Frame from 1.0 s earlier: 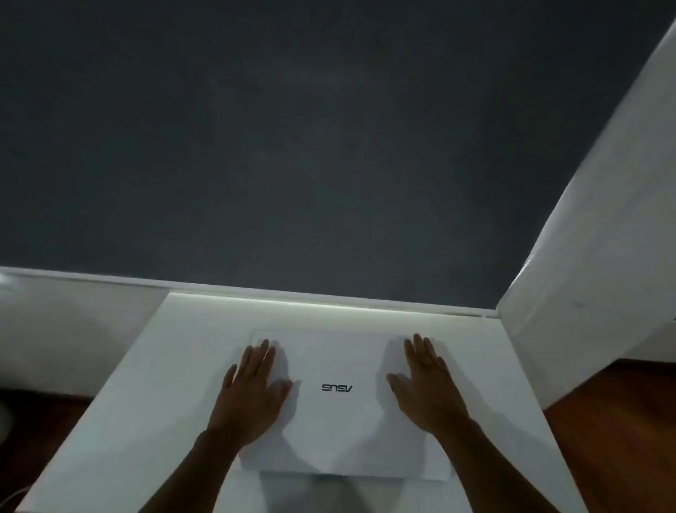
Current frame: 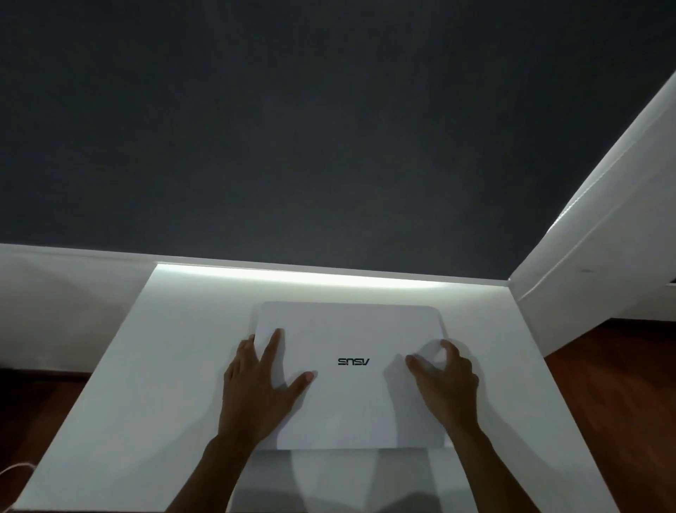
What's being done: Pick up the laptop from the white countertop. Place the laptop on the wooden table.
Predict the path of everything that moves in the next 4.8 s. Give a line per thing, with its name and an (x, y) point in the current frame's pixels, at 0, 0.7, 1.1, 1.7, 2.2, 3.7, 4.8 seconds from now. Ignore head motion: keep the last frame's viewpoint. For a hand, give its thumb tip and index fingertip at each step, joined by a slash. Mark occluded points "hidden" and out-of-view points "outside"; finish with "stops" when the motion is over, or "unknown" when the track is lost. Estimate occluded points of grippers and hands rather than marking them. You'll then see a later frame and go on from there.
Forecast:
white ASUS laptop: (352, 372) (351, 391) (365, 410) (548, 492) outside outside outside
left hand: (310, 373)/(274, 327) (295, 379)/(269, 333) (311, 385)/(289, 342) (492, 448)/(464, 373) outside outside outside
right hand: (406, 355)/(437, 344) (409, 394)/(448, 347) (425, 419)/(469, 370) outside outside unknown

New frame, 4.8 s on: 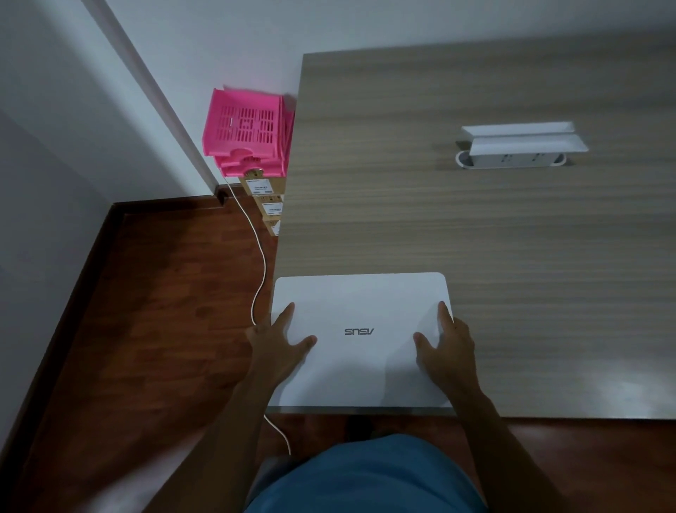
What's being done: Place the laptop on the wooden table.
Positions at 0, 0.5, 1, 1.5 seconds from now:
left hand: (314, 333)/(289, 302) (315, 333)/(291, 301) (317, 333)/(291, 300) (308, 346)/(281, 316)
right hand: (416, 334)/(443, 304) (418, 333)/(446, 306) (417, 333)/(446, 307) (423, 338)/(447, 317)

